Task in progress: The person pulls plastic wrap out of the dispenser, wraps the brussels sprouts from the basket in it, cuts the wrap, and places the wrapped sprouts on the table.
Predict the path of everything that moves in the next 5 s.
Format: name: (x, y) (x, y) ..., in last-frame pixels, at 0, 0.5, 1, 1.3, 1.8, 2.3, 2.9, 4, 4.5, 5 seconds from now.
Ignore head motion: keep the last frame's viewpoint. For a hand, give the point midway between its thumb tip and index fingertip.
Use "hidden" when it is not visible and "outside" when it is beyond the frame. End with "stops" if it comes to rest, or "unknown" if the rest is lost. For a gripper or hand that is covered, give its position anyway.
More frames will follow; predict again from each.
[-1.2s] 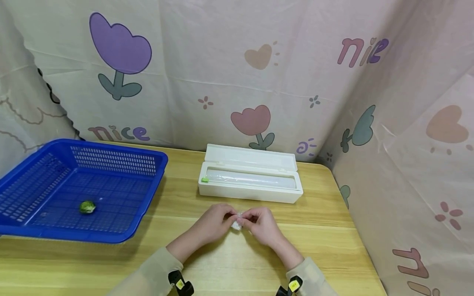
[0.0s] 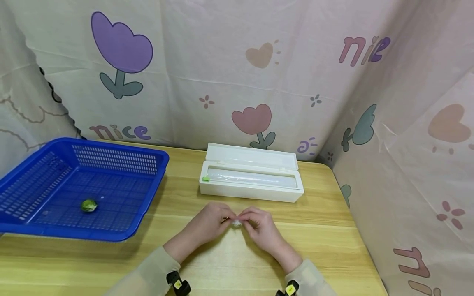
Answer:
plastic-wrapped brussels sprout: (237, 223) (238, 221) (238, 225) (237, 225) (237, 224) (236, 225) (236, 224) (283, 220) (327, 210) (327, 210)
left hand: (232, 223) (233, 224) (233, 224) (234, 224) (233, 224) (233, 225) (231, 226) (222, 236) (214, 238) (214, 240)
right hand: (235, 224) (234, 225) (232, 226) (233, 225) (232, 223) (233, 226) (231, 225) (275, 224) (322, 210) (325, 210)

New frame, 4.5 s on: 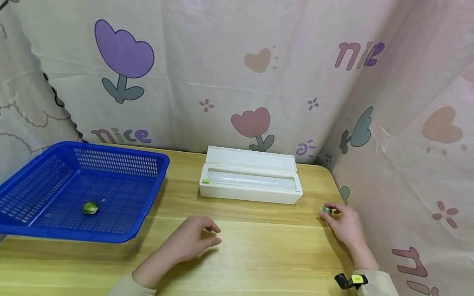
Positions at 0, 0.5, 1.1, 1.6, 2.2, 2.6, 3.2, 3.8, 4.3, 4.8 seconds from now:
left hand: (215, 239) (214, 241) (213, 240) (212, 239) (209, 210) (208, 193) (213, 177) (216, 179) stops
right hand: (320, 211) (324, 211) (323, 211) (322, 211) (321, 204) (312, 198) (295, 190) (283, 187) (278, 185) (280, 181)

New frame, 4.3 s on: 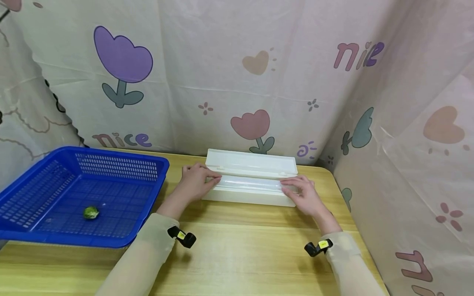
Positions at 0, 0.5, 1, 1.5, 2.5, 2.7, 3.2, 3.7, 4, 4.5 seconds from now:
clear plastic wrap sheet: (252, 183) (253, 180) (252, 179) (253, 178) (253, 174) (253, 174) (255, 169) (255, 166) (256, 162) (257, 157)
left hand: (216, 179) (217, 179) (213, 177) (213, 173) (213, 165) (213, 163) (212, 155) (212, 145) (213, 138) (214, 126)
right hand: (278, 188) (280, 183) (282, 180) (283, 179) (287, 175) (289, 173) (293, 166) (298, 157) (302, 150) (307, 139)

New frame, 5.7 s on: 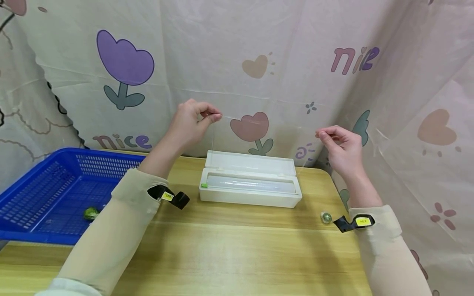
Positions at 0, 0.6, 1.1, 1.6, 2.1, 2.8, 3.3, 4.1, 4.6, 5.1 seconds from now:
clear plastic wrap sheet: (259, 152) (259, 168) (260, 182) (257, 207) (253, 219) (248, 226) (247, 228) stops
left hand: (215, 116) (213, 147) (209, 191) (202, 222) (200, 239) (196, 254) (197, 260) stops
right hand: (316, 133) (323, 157) (324, 185) (319, 225) (307, 247) (290, 262) (285, 265) (285, 264) (282, 266) (281, 264)

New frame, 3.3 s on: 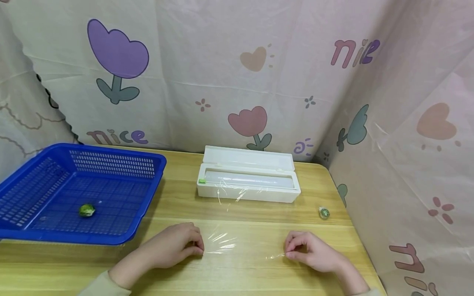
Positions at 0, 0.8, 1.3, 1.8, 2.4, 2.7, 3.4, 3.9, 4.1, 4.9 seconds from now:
left hand: (195, 257) (199, 259) (199, 257) (196, 258) (190, 239) (154, 206) (99, 167) (85, 187) (84, 199) (80, 209)

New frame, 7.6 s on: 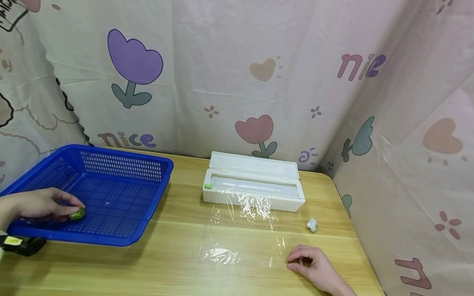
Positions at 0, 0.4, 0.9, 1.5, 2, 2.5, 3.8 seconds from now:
green brussels sprout: hidden (88, 198) (125, 183) (181, 188) (220, 207) (242, 231) (248, 246)

